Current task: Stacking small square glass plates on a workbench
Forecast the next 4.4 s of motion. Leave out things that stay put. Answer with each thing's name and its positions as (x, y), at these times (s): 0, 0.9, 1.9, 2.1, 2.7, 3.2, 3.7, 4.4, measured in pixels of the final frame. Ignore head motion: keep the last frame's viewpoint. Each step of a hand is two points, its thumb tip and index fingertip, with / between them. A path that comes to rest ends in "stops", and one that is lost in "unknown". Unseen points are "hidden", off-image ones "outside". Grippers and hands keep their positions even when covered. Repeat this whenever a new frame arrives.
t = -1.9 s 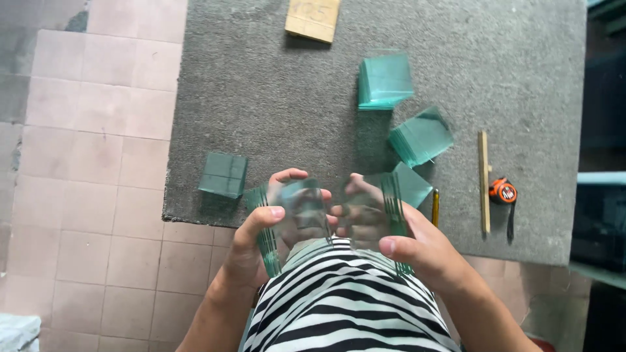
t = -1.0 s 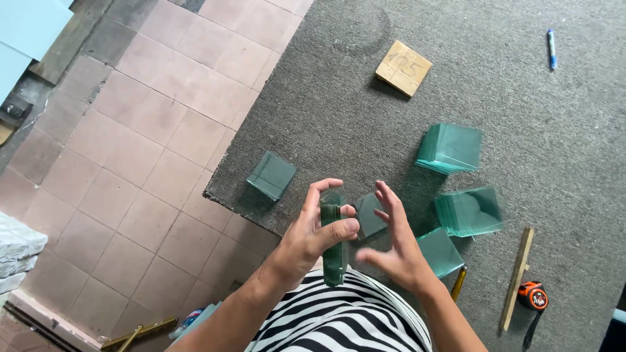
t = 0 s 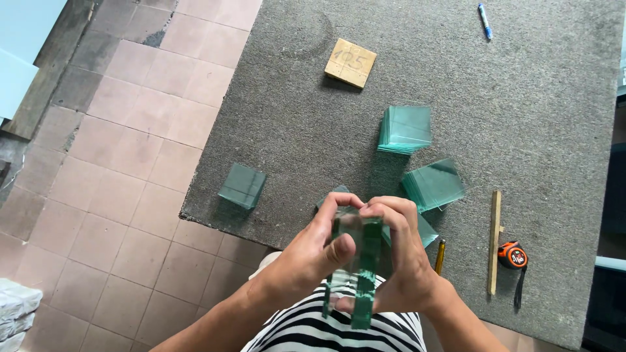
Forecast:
stack of square glass plates: (356, 269) (358, 261) (349, 257) (358, 213) (333, 198) hidden hidden hidden
left hand: (346, 245)/(364, 209) (359, 234)/(357, 210) (345, 233)/(348, 207) (305, 212)/(304, 193) (320, 212)/(292, 195) (364, 209)/(344, 177) (361, 225)/(356, 189) (358, 226)/(355, 185)
right hand: (336, 309)/(367, 212) (341, 305)/(367, 204) (335, 296)/(360, 206) (338, 251)/(360, 180) (326, 216)/(353, 186) (388, 245)/(401, 236) (390, 251)/(414, 215) (395, 246)/(415, 203)

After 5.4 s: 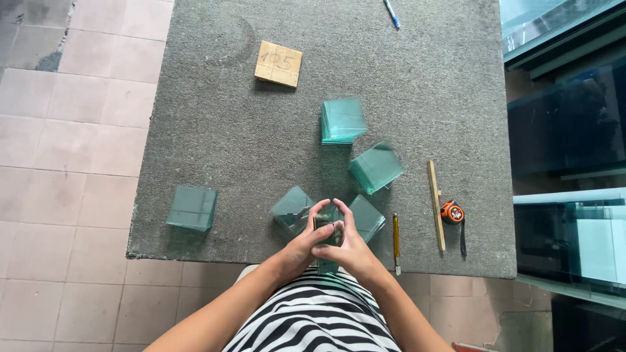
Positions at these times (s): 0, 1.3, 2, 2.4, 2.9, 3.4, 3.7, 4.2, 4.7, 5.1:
stack of square glass plates: (329, 240) (280, 248) (279, 255) (279, 256) (279, 253) (208, 225) (227, 231) (246, 226) (236, 221) (202, 212)
left hand: (333, 225)/(328, 202) (289, 232)/(293, 202) (274, 228)/(292, 204) (274, 234)/(294, 204) (278, 232)/(296, 201) (220, 201)/(223, 181) (236, 208)/(240, 185) (255, 205)/(253, 183) (236, 198)/(251, 182) (185, 187)/(211, 171)
right hand: (306, 251)/(327, 199) (280, 274)/(294, 201) (282, 299)/(310, 204) (280, 299)/(307, 206) (279, 293)/(306, 203) (286, 220)/(315, 183) (289, 214)/(307, 189) (254, 260)/(268, 172) (272, 252)/(287, 168) (282, 223)/(297, 185)

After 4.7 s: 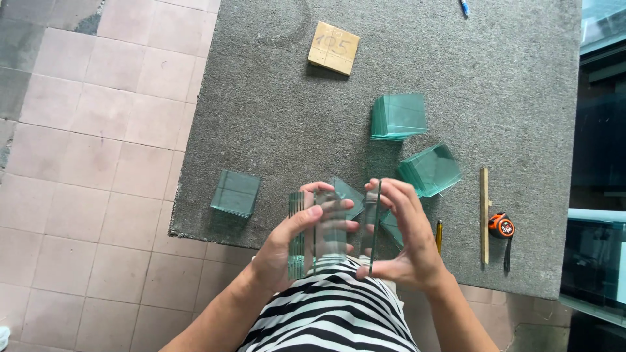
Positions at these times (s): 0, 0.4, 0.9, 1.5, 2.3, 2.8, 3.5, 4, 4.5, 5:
stack of square glass plates: (315, 233) (277, 217) (336, 244) (353, 275) (361, 276) (357, 271) (350, 234) (332, 201) hidden hidden
left hand: (319, 209)/(330, 190) (265, 192)/(284, 172) (353, 224)/(341, 190) (363, 256)/(369, 207) (375, 254)/(370, 209) (374, 249)/(366, 204) (371, 192)/(365, 175) (324, 178)/(312, 178) (335, 184)/(322, 188) (333, 184)/(328, 181)
right hand: (352, 271)/(375, 182) (329, 221)/(348, 184) (326, 275)/(357, 188) (349, 294)/(367, 214) (345, 320)/(375, 214) (341, 314)/(371, 211) (333, 262)/(365, 183) (333, 231)/(347, 184) (335, 210)/(370, 204) (370, 226)/(388, 209)

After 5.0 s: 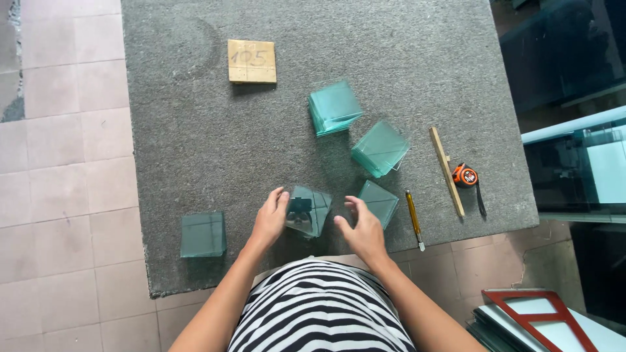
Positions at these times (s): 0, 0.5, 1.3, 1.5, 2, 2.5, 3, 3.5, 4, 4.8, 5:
stack of square glass plates: (378, 203) (372, 201) (349, 234) (329, 233) (282, 257) (279, 303) (283, 325) (281, 323) (274, 323) (271, 318) (272, 317)
left hand: (286, 193)/(283, 190) (286, 209)/(283, 195) (349, 227)/(332, 195) (337, 225)/(324, 190) (299, 228)/(312, 209) (306, 270)/(311, 228) (324, 290)/(317, 234) (302, 279)/(311, 233) (313, 291)/(310, 235) (311, 280)/(307, 229) (313, 287)/(308, 232)
right hand: (335, 220)/(348, 197) (367, 223)/(373, 175) (333, 250)/(352, 195) (309, 255)/(335, 191) (314, 295)/(304, 206) (324, 322)/(323, 225) (326, 334)/(321, 236) (332, 344)/(326, 235) (328, 322)/(318, 236) (324, 332)/(318, 226) (323, 322)/(317, 227)

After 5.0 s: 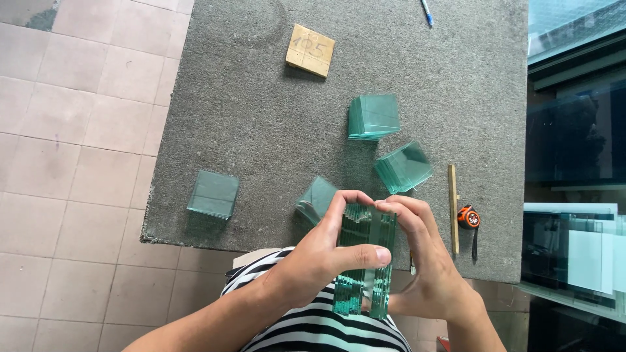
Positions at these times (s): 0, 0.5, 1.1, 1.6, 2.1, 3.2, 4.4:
stack of square glass plates: (364, 260) (361, 258) (333, 239) (323, 238) (271, 226) (350, 259) (358, 266)
left hand: (382, 253)/(373, 208) (369, 242)/(365, 203) (337, 222)/(344, 204) (329, 223)/(341, 210) (284, 210)/(278, 184) (364, 238)/(356, 203) (367, 240)/(370, 208)
right hand: (356, 298)/(383, 206) (362, 302)/(384, 204) (353, 291)/(374, 195) (342, 274)/(360, 192) (313, 224)/(330, 181) (344, 296)/(363, 203) (356, 299)/(377, 207)

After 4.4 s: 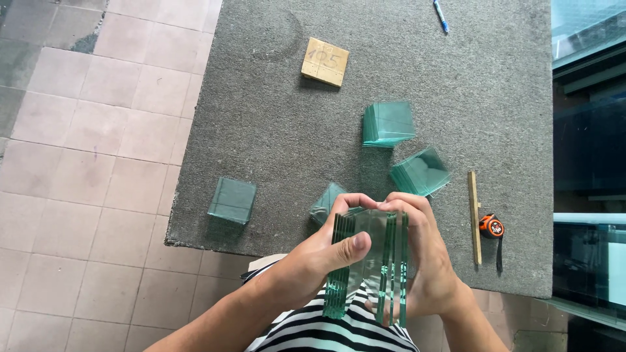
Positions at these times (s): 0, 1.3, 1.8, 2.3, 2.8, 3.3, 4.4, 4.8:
stack of square glass plates: (364, 266) (364, 259) (361, 259) (332, 251) (328, 247) (301, 235) (277, 223) (280, 227)
left hand: (370, 238)/(376, 210) (371, 240)/(374, 207) (362, 237)/(367, 208) (350, 232)/(354, 204) (346, 226)/(349, 201) (315, 213)/(319, 192) (288, 197)/(291, 180) (292, 201)/(293, 183)
right hand: (363, 299)/(383, 208) (362, 299)/(388, 203) (368, 300)/(397, 206) (366, 291)/(396, 203) (364, 291)/(394, 199) (364, 293)/(398, 202) (347, 255)/(376, 183) (331, 231)/(352, 188)

